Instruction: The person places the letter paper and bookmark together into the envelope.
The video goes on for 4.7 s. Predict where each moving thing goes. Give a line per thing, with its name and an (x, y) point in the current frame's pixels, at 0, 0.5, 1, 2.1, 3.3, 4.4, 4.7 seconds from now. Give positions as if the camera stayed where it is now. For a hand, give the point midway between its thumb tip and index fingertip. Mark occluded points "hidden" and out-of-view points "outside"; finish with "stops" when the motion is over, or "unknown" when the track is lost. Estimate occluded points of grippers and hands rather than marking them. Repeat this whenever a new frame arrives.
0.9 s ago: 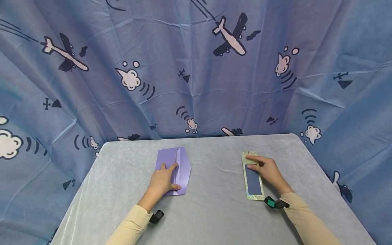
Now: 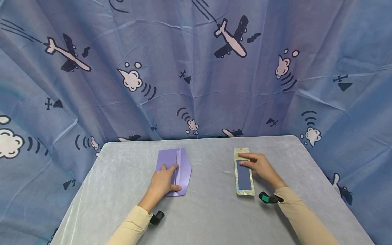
green-bordered blue bookmark with letter paper: (244, 171) (230, 166) (223, 164) (206, 162) (191, 166) (186, 168) (185, 167)
right hand: (245, 158) (236, 156) (229, 153) (213, 152) (197, 156) (192, 158) (192, 158)

